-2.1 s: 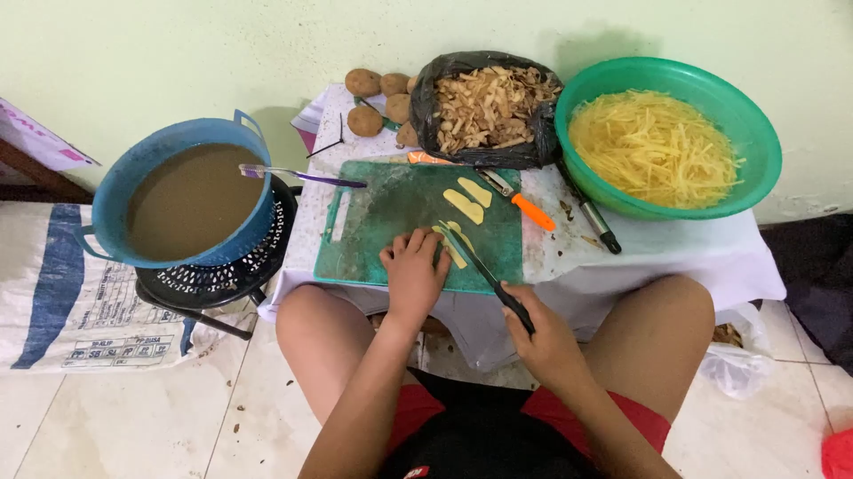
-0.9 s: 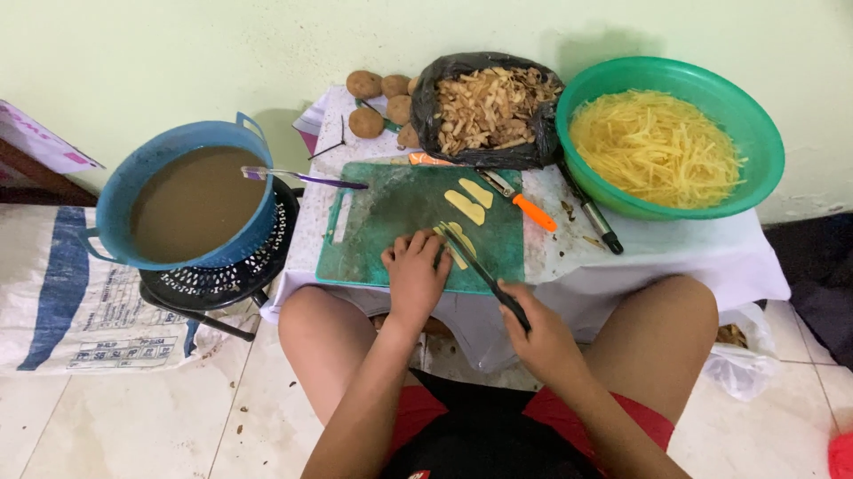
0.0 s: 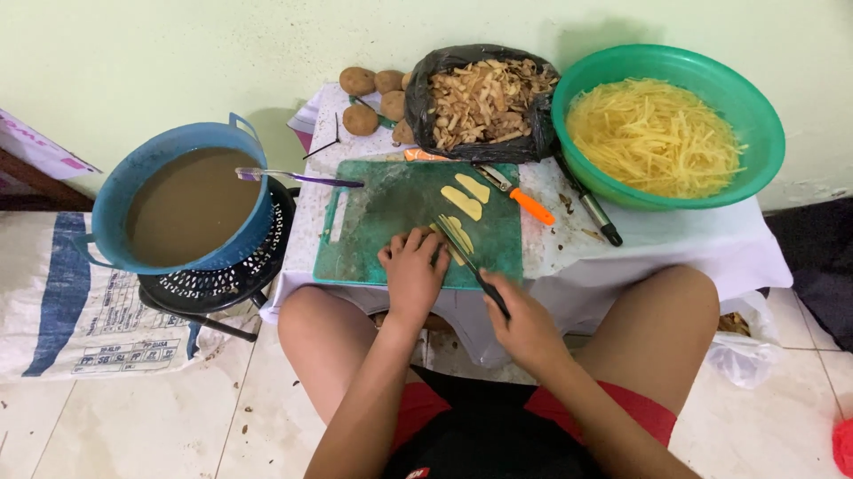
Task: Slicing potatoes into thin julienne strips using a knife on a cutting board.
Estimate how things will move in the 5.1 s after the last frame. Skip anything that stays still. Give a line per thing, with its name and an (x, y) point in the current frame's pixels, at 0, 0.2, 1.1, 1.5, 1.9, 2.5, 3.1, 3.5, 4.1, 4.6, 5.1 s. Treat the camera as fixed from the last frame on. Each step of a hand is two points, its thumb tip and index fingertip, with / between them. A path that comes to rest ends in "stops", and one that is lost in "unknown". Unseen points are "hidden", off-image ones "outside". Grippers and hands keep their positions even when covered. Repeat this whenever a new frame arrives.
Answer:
black-handled kitchen knife: (475, 270) (493, 292) (468, 264) (487, 287) (480, 264) (465, 260) (484, 276) (479, 278) (460, 260) (500, 305) (489, 283)
right hand: (492, 298)/(485, 276) (514, 339)/(512, 305) (487, 289)/(480, 269) (510, 319)/(501, 297) (499, 289)/(490, 272) (482, 286)/(478, 266) (508, 306)/(501, 283) (505, 310)/(494, 286) (477, 286)/(474, 266) (527, 353)/(524, 319) (511, 311)/(500, 290)

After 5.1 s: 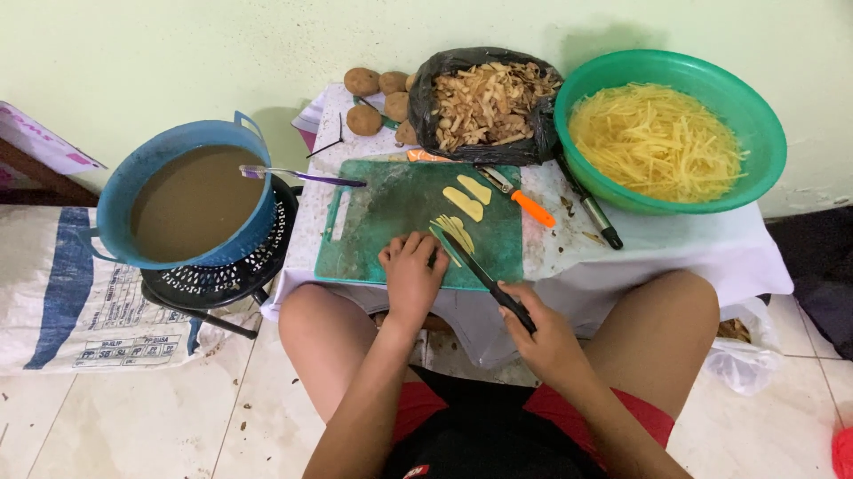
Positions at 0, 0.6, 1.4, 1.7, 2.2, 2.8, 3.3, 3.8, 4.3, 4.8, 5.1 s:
black-handled kitchen knife: (489, 282) (480, 281) (491, 295) (507, 312) (509, 260) (503, 266) (504, 271) (500, 274) (489, 260) (505, 276) (502, 271)
left hand: (440, 245)/(441, 249) (439, 248)/(442, 246) (439, 250)/(438, 241) (440, 249)/(438, 241) (438, 245)/(440, 248) (464, 250)/(458, 232) (464, 248)/(459, 231) (462, 247)/(457, 234) (460, 246)/(458, 233) (458, 246)/(457, 230) (446, 242)/(451, 233)
right hand: (511, 310)/(499, 289) (501, 309)/(490, 288) (509, 334)/(508, 302) (531, 355)/(529, 324) (523, 284)/(519, 266) (520, 291)/(511, 273) (524, 296)/(514, 277) (519, 300)/(509, 278) (505, 285)/(499, 270) (526, 306)/(525, 288) (523, 291)/(518, 279)

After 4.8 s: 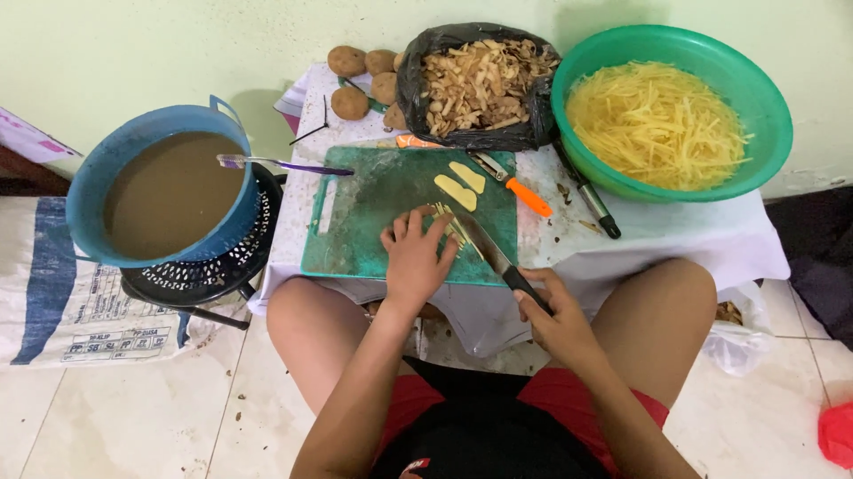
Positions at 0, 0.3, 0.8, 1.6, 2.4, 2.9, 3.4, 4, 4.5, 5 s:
black-handled kitchen knife: (500, 263) (496, 259) (497, 244) (517, 256) (494, 267) (523, 247) (663, 155) (696, 144) (648, 170) (533, 237)
potato slice cut into thin strips: (449, 226) (446, 224) (446, 226) (446, 226) (440, 228) (463, 202) hidden hidden hidden hidden
long potato slice: (456, 192) (456, 192) (456, 192) (456, 192) (456, 192) (456, 192) (456, 192) (456, 192) (449, 186) (438, 220)
left hand: (451, 234)/(450, 217) (439, 230)/(444, 220) (425, 227)/(434, 220) (418, 237)/(434, 236) (417, 235)/(439, 238) (410, 238)/(425, 217) (420, 242)/(417, 225) (440, 224)/(428, 224) (456, 193)/(446, 191) (424, 201)/(420, 205)
right hand: (521, 294)/(520, 276) (518, 279)/(513, 266) (521, 266)/(516, 247) (541, 280)/(535, 262) (521, 279)/(512, 269) (556, 263)/(544, 247) (684, 182)/(680, 158) (716, 161)/(719, 147) (670, 205)/(673, 183) (562, 263)/(553, 243)

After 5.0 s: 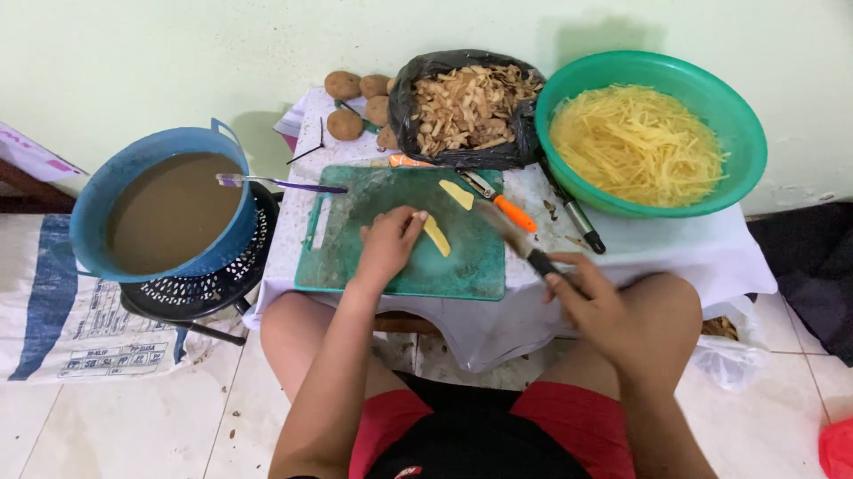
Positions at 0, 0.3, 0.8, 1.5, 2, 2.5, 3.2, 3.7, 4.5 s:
black-handled kitchen knife: (529, 253) (484, 265) (485, 275) (460, 259) (499, 304) (471, 268) (496, 295) (480, 265) (471, 272)
left hand: (424, 217)/(420, 222) (428, 249)/(415, 226) (441, 258)/(435, 243) (441, 253)/(437, 240) (441, 252)/(434, 237) (433, 249)/(435, 235) (433, 248)/(428, 231) (434, 250)/(434, 238) (435, 247)/(431, 237)
right hand: (557, 279)/(549, 259) (500, 292)/(495, 270) (505, 300)/(498, 279) (474, 285)/(468, 261) (518, 344)/(517, 314) (489, 292)/(481, 273) (517, 335)/(513, 303) (501, 292)/(491, 272) (491, 296)/(484, 279)

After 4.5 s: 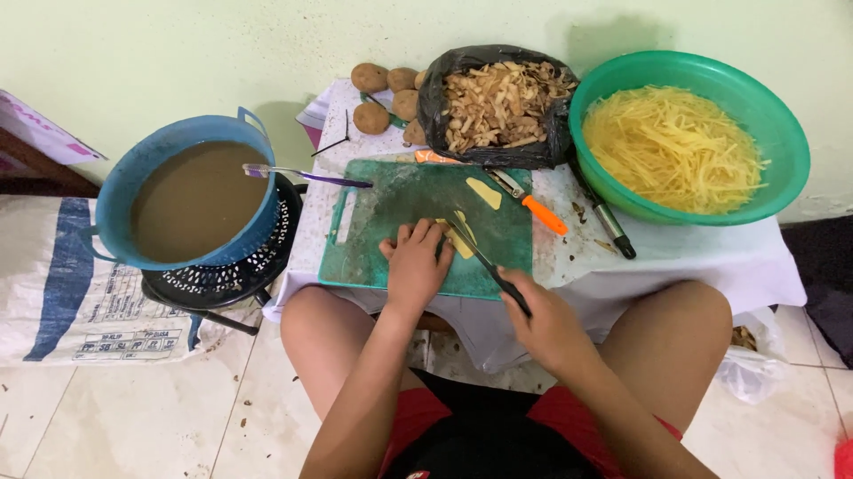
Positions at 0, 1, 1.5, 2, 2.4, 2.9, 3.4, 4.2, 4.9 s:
black-handled kitchen knife: (489, 269) (485, 263) (503, 285) (498, 267) (488, 263) (505, 287) (499, 273) (477, 256) (501, 277)
right hand: (509, 294)/(502, 277) (506, 288)/(497, 271) (526, 312)/(515, 293) (519, 295)/(511, 277) (508, 288)/(499, 270) (525, 313)/(518, 292) (520, 298)/(510, 280) (494, 280)/(487, 260) (522, 300)/(512, 282)

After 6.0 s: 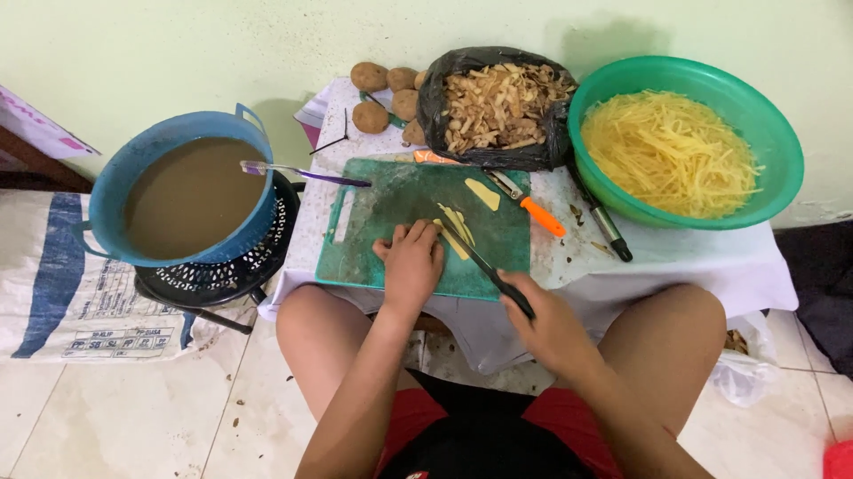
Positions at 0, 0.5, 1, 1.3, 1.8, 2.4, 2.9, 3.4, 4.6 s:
black-handled kitchen knife: (490, 273) (508, 289) (484, 259) (476, 257) (493, 275) (481, 266) (481, 266) (473, 255) (482, 268)
right hand: (510, 294)/(500, 284) (529, 326)/(527, 294) (503, 283)/(495, 265) (493, 282)/(487, 264) (512, 304)/(506, 280) (499, 293)/(492, 271) (499, 295)/(492, 273) (493, 280)/(485, 260) (500, 294)/(492, 270)

